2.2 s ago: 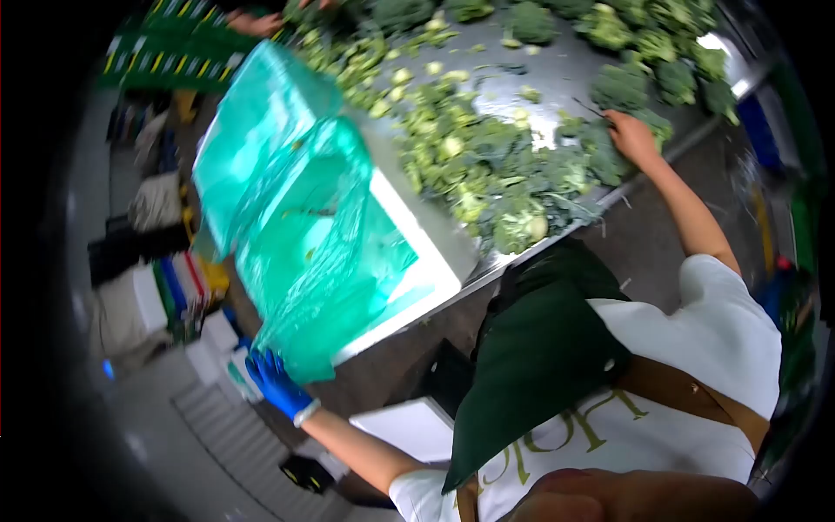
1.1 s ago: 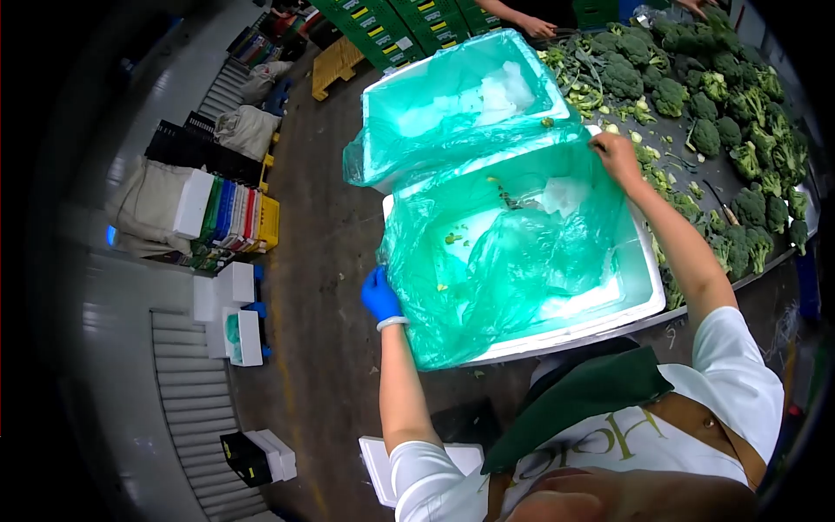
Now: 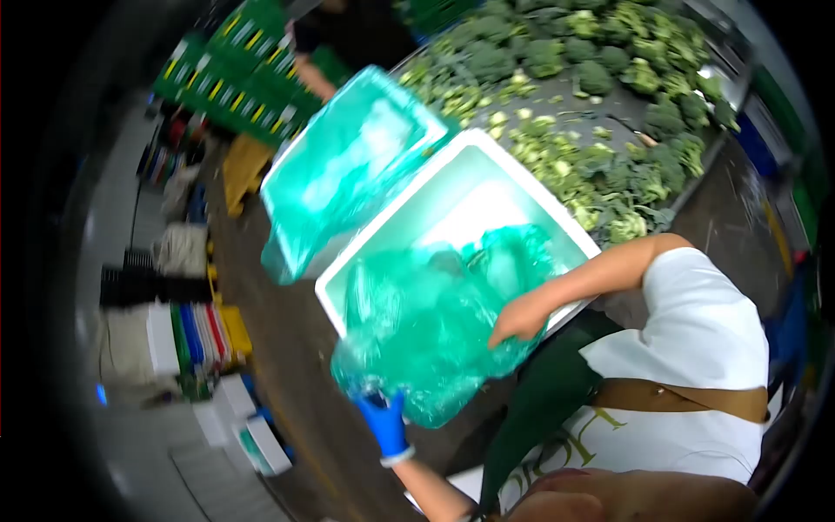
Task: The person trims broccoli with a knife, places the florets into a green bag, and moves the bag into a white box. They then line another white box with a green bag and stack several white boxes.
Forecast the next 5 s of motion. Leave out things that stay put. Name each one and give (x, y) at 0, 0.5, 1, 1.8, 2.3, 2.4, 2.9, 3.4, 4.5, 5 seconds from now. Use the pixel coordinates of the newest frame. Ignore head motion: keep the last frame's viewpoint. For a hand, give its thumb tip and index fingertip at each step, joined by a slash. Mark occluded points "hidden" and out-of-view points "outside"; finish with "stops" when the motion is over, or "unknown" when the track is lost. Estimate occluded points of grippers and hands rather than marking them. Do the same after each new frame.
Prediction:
white foam box (open, deep): (457, 254) (457, 254) (457, 276) (464, 276) stops
green plastic liner bag: (437, 320) (457, 295) (406, 309) (383, 366) (393, 368) (393, 368) (407, 335) (428, 337) (410, 342) (455, 316)
strip of clear tape: hidden hidden hidden hidden (360, 417) (360, 417) (360, 417) (362, 285) (521, 153) (441, 185)
left hand: (404, 388)/(371, 373) (447, 316)/(444, 304) (340, 331)/(332, 306) (331, 416)/(300, 391) (297, 434)/(281, 421) (297, 419)/(279, 408) (324, 372)/(302, 358) (395, 346)/(363, 323) (315, 390)/(314, 385) (325, 392)/(299, 382)
right hand: (519, 343)/(485, 346) (518, 296)/(492, 292) (549, 227)/(544, 183) (436, 366)/(431, 363) (456, 350)/(453, 339) (471, 276)/(474, 259) (381, 412)/(379, 411) (373, 291)/(370, 299) (568, 158)/(567, 149) (505, 230)/(498, 200)

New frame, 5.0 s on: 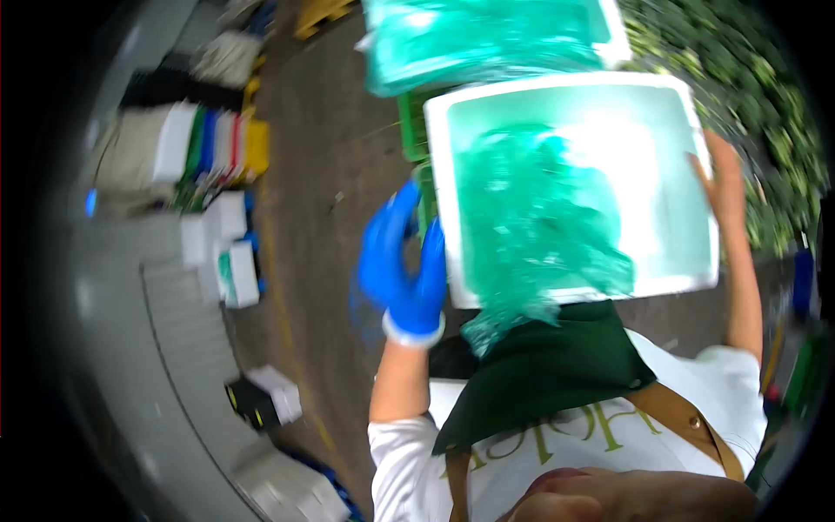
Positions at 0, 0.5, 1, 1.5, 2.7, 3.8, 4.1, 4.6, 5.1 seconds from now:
white foam box (open, deep): (571, 189) (585, 174) (522, 182) (372, 245) (293, 311) (253, 284) (248, 281) (241, 283) (239, 287)
strip of clear tape: (396, 183) (300, 221) (269, 235) stops
left hand: (455, 237)/(419, 206) (464, 256)/(450, 240) (370, 298)/(359, 284) (295, 352)/(291, 345) (279, 389)/(281, 393) (225, 350)/(226, 349) (223, 343)/(225, 342) (214, 333)/(216, 332) (212, 328)/(214, 326)
right hand: (692, 174)/(704, 145) (705, 185)/(700, 167) (648, 195)/(645, 151) (341, 240)/(340, 216) (225, 274)/(221, 266) (207, 270)/(203, 258) (202, 270)/(198, 258) (196, 282)/(194, 272) (196, 283)/(194, 272)

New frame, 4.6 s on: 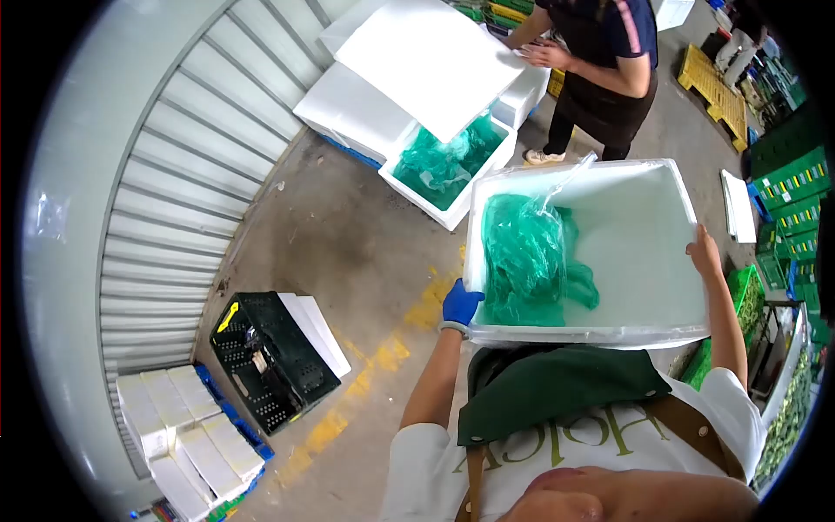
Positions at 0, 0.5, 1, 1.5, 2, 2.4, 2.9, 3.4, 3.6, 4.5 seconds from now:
white foam box (open, deep): (583, 252) (553, 238) (529, 204) (509, 196) (508, 198) (504, 158) (489, 151) (505, 73) (520, 99) (471, 141)
green plastic liner bag: (531, 261) (531, 261) (531, 261) (451, 180) (439, 152) (428, 129) (428, 129) (428, 129) (428, 129) hidden
left hand: (480, 292)/(465, 280) (437, 250)/(427, 241) (419, 214)/(419, 208) (408, 202)/(416, 194) (403, 175)/(411, 177) (395, 172)/(406, 171) (383, 172)/(395, 168) (411, 141)/(418, 138) (391, 98)/(395, 97) (316, 75)/(316, 75)
right hand: (690, 245)/(696, 224) (649, 216)/(657, 193) (584, 133)/(578, 108) (516, 93)/(523, 89) (538, 94)/(543, 91) (476, 40)/(479, 35) (462, 34)/(469, 33) outside (533, 9)/outside (449, 167)/(469, 155)

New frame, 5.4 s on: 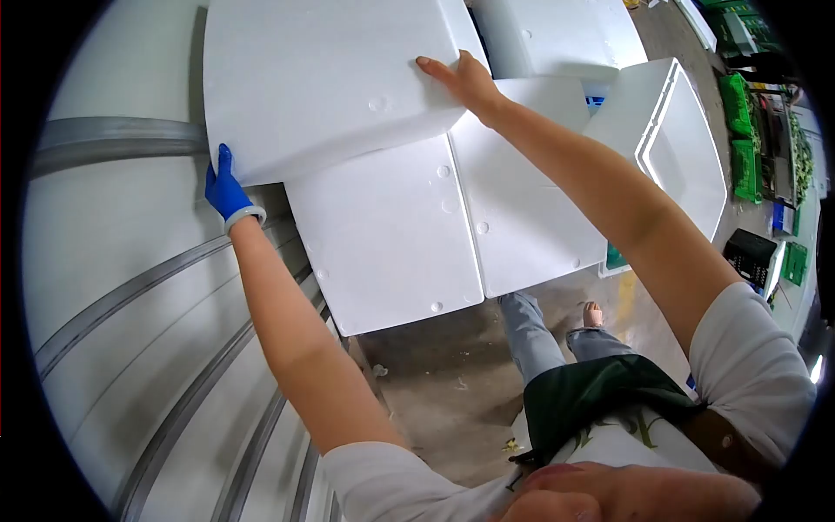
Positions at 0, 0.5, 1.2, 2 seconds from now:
white foam box (upside down): (337, 78) (334, 92) (358, 141) (392, 174)
left hand: (225, 146)/(224, 147) (228, 183)/(225, 178) (343, 294)/(331, 283) (358, 309)/(361, 310)
right hand: (416, 64)/(452, 65) (427, 69)/(455, 74) (513, 182)/(515, 151) (533, 156)/(538, 126)

